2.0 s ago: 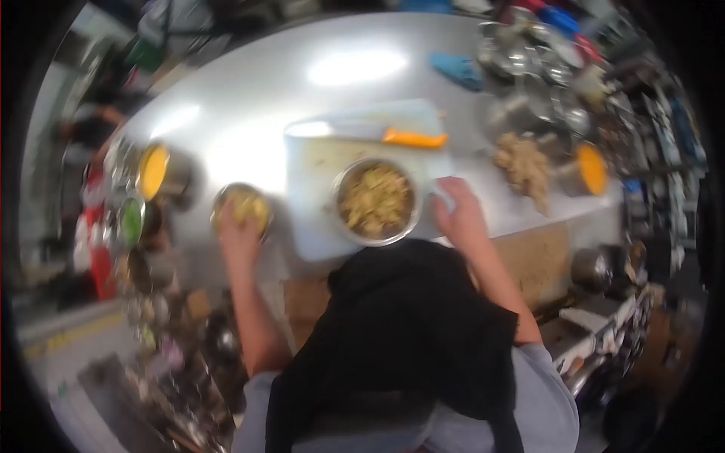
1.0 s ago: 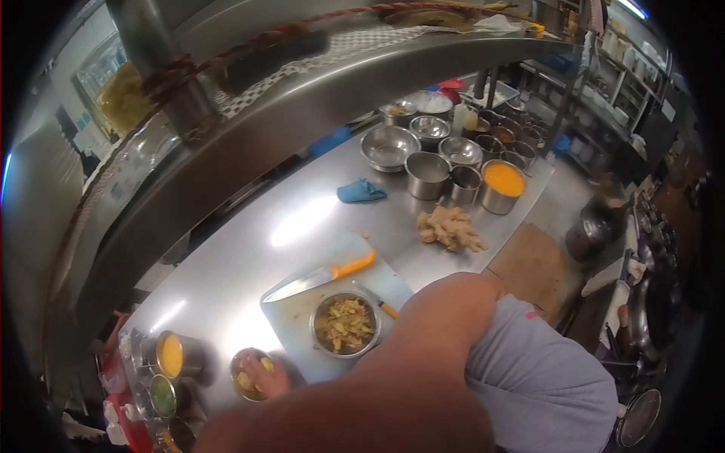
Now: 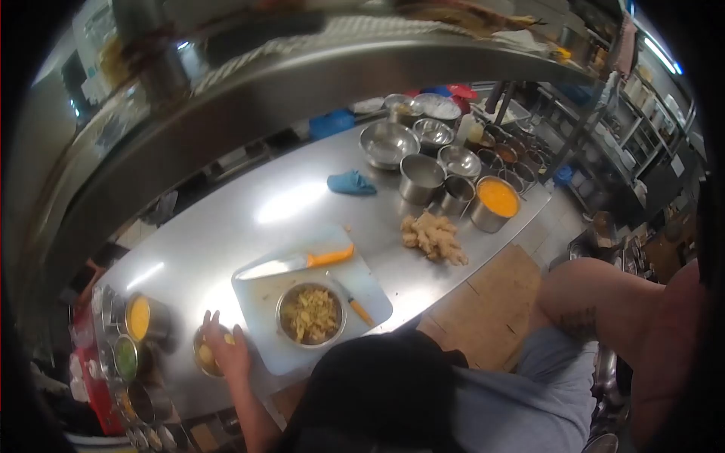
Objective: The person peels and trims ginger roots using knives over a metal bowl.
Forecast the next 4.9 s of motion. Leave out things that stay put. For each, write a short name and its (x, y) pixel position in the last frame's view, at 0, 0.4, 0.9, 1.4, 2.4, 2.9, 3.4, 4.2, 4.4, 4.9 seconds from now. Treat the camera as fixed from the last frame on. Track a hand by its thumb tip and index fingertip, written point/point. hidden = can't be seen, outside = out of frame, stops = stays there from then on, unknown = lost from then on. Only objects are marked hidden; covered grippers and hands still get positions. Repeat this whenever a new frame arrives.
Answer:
overripe partly peeled banana: (485, 19) (485, 19) (467, 6) (613, 46) (469, 297) (452, 368) (468, 307) (440, 306) (442, 304) (515, 207)
left hand: (236, 330)/(216, 314) (247, 329)/(228, 310) (296, 303)/(282, 281) (564, 284)/(587, 192) (514, 289)/(491, 194) (513, 316)/(505, 297) (534, 271)/(509, 239) (437, 310)/(429, 286) (437, 310)/(428, 288) (408, 295)/(404, 260)
right hand: (646, 258)/(642, 219) outside (469, 10)/(467, 6) (616, 96)/(573, 52) (494, 241)/(447, 260) (550, 336)/(506, 346) (553, 286)/(486, 271) (453, 288)/(435, 298) (455, 292)/(438, 287) (524, 227)/(500, 182)

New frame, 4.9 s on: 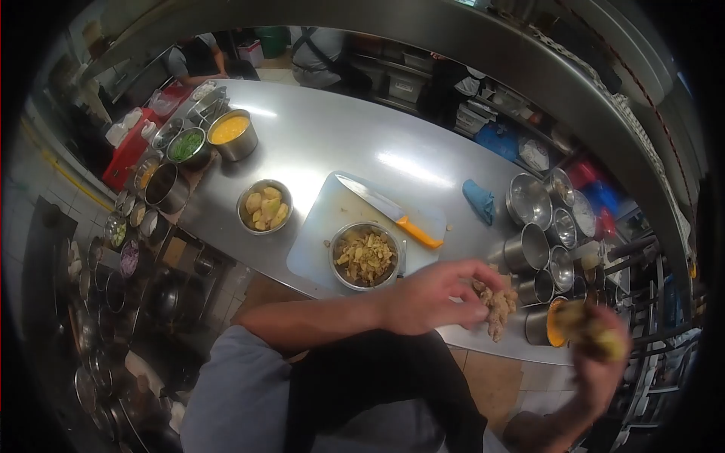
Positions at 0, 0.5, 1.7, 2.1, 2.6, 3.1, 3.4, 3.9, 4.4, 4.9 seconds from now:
overripe partly peeled banana: (590, 331) (678, 161) hidden hidden hidden hidden hidden hidden hidden hidden
small paring knife with orange handle: (403, 258) (403, 258) (414, 273) (505, 310) (501, 307) (498, 312) (518, 328) (512, 309) (479, 309) (474, 302)
long branched ginger root: (498, 308) (498, 308) (498, 308) (498, 308) (483, 290) (461, 294) (462, 290) (480, 274) stops
chunky knobby ginger root: (485, 290) (485, 290) (485, 290) (485, 290) (486, 295) (479, 294) (495, 305) (469, 307) (452, 293) (457, 293)
left hand: (483, 314)/(500, 288) (429, 310)/(441, 299) (363, 253)/(367, 244) (431, 297)/(433, 292) (477, 313)/(468, 290) (453, 306)/(453, 287) (450, 301)/(450, 285) (474, 304)/(481, 288) (455, 289)/(448, 282) (457, 293)/(450, 292)
right hand: (578, 352)/(592, 306) (682, 186)/(685, 144) (409, 285)/(420, 278) (506, 313)/(502, 313) (490, 312)/(481, 310) (488, 306)/(484, 309) (504, 320)/(504, 322) (493, 313)/(496, 302) (475, 313)/(478, 307) (473, 319)/(480, 305)

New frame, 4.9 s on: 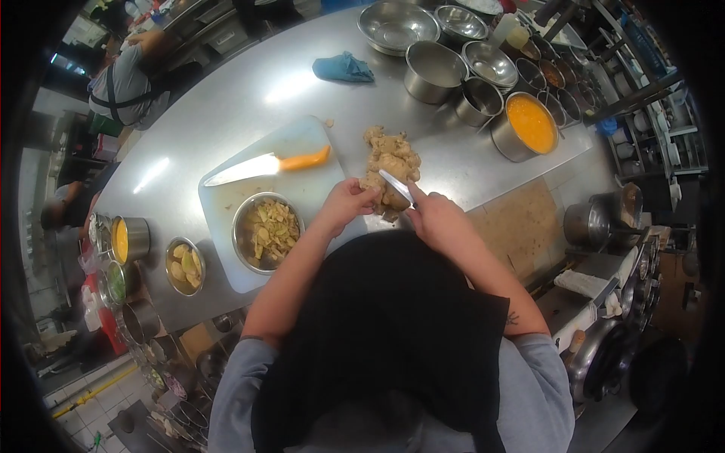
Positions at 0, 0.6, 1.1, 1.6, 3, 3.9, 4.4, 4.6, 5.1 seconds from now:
small paring knife with orange handle: (399, 187) (399, 182) (404, 174) (397, 172) (367, 152) (373, 157) (376, 160) (374, 176) (338, 184)
chunky knobby ginger root: (391, 177) (394, 179) (391, 180) (382, 176) (381, 160) (388, 175) (385, 166) (394, 153) (394, 153)
small knob of ginger: hidden hidden hidden hidden hidden (371, 181) (350, 169) (352, 179) (276, 233)
left hand: (378, 188)/(375, 189) (386, 187)/(378, 192) (373, 174)/(363, 149) (369, 175)/(359, 151) (363, 179)/(352, 164) (373, 191)/(363, 172) (355, 186)/(345, 165) (352, 185)/(341, 166) (292, 244)/(271, 220)
right hand: (415, 205)/(412, 182) (431, 215)/(410, 182) (425, 204)/(426, 196) (405, 203)/(410, 193) (378, 183)/(379, 187) (385, 196)/(387, 198) (391, 177)/(399, 190) (389, 188)/(393, 194) (345, 198)/(356, 199)

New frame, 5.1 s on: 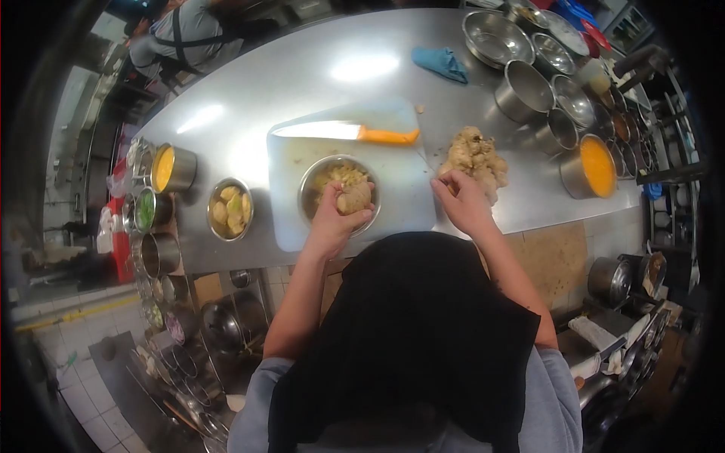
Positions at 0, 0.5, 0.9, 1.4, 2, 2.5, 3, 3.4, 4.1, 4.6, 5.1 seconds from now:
small paring knife with orange handle: (428, 168) (344, 202) (314, 218) (314, 222) (317, 218) (319, 212) (328, 204) (329, 202) (334, 196) (342, 187) (325, 214)
small knob of ginger: (355, 197) (317, 215) (306, 207) (303, 204) (303, 202) (302, 202) (310, 192) (317, 199) (315, 201) (322, 202) (306, 197)
left hand: (370, 213)/(351, 184) (329, 225)/(315, 190) (314, 235)/(308, 189) (317, 228)/(314, 191) (320, 224)/(311, 186) (323, 216)/(312, 182) (331, 206)/(319, 173) (334, 201)/(327, 187) (335, 196)/(329, 190) (324, 213)/(324, 188) (317, 219)/(313, 176)
right hand: (434, 183)/(440, 187) (356, 214)/(368, 217) (323, 226)/(342, 227) (325, 229)/(343, 229) (326, 225)/(345, 226) (327, 219)/(348, 222) (331, 213)/(354, 223) (335, 208)/(361, 220) (339, 205)/(361, 224) (349, 198)/(364, 215) (335, 223)/(358, 229)

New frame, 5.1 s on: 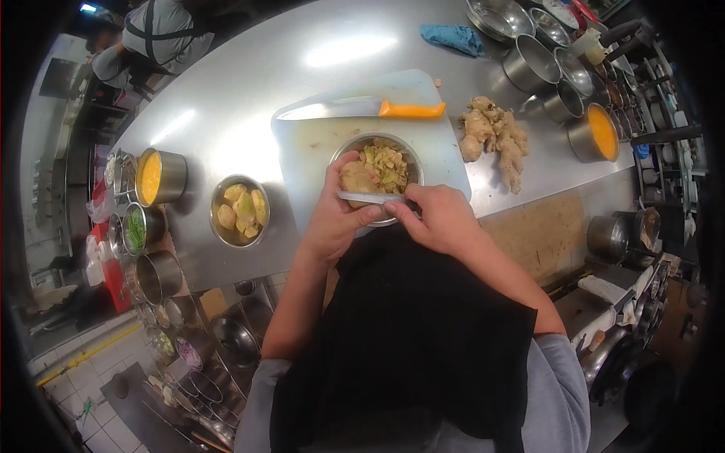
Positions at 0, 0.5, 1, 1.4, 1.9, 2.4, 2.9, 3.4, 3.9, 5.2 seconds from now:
small paring knife with orange handle: (377, 198) (379, 195) (383, 193) (385, 192) (384, 187) (384, 172) (390, 171) (384, 185) (382, 193) (386, 189)
small knob of ginger: (357, 180) (354, 179) (361, 176) (361, 175) (362, 179) (366, 177) (371, 178) (364, 175) stops
left hand: (379, 205)/(357, 156) (382, 198)/(358, 160) (390, 193)/(366, 161) (393, 192)/(367, 161) (392, 187)/(370, 170) (389, 179)/(376, 165) (375, 191)/(365, 164) (379, 194)/(362, 155) (388, 198)/(360, 151) (389, 195)/(367, 155)
right hand: (393, 207)/(415, 211) (394, 204)/(417, 209) (398, 204)/(420, 210) (400, 203)/(422, 207) (396, 197)/(418, 204) (396, 183)/(410, 204) (401, 184)/(412, 201) (395, 197)/(413, 206) stops

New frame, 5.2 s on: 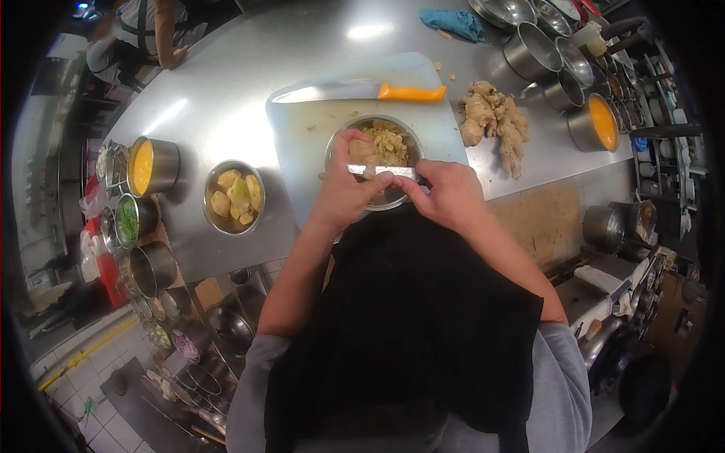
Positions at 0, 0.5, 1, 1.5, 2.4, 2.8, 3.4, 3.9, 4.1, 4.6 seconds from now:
small paring knife with orange handle: (387, 171) (386, 171) (386, 170) (386, 164) (383, 166) (379, 160) (375, 177) (371, 178) (374, 181) (375, 185)
small knob of ginger: (362, 156) (363, 156) (362, 162) (364, 167) (357, 167) (358, 164) (359, 161) (359, 160) (361, 165) (368, 177)
left hand: (391, 178)/(367, 137) (391, 178)/(369, 134) (391, 176)/(369, 150) (395, 165)/(373, 153) (381, 168)/(365, 148) (382, 161)/(369, 144) (336, 144)/(365, 144) (340, 143)/(357, 140) (340, 149)/(361, 147) (348, 160)/(369, 163)
right hand: (398, 182)/(423, 185) (398, 183)/(422, 186) (396, 182)/(422, 186) (399, 175)/(421, 187) (394, 176)/(422, 185) (395, 172)/(416, 188) (384, 186)/(409, 187) (381, 188)/(408, 191) (385, 189)/(411, 194) (387, 193)/(412, 200)

